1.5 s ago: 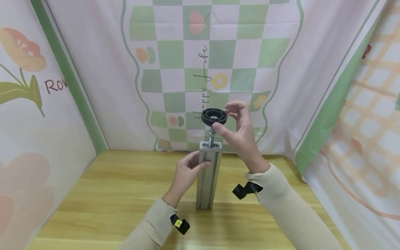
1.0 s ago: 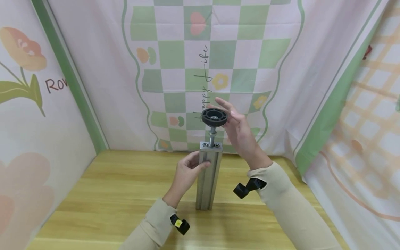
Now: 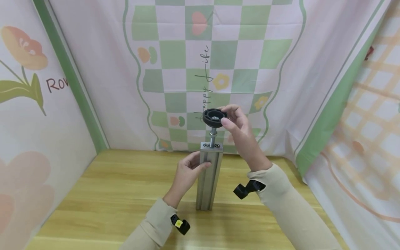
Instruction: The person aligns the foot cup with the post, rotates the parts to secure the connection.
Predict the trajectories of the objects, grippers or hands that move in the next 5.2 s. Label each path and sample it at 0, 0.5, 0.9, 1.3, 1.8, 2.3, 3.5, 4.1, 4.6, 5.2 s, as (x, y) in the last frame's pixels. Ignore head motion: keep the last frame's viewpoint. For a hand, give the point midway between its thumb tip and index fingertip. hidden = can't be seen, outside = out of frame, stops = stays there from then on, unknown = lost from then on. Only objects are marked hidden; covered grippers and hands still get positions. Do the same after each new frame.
right hand: (230, 116) (227, 118) (230, 106) (227, 109) (230, 117) (229, 117) (231, 116) (227, 118) (227, 107) (230, 114)

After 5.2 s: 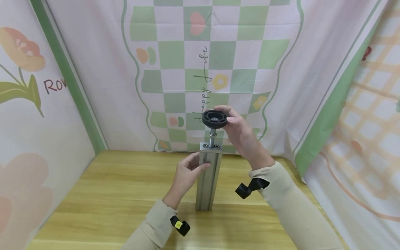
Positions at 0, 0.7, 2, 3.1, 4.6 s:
right hand: (229, 114) (227, 120) (230, 115) (232, 106) (231, 113)

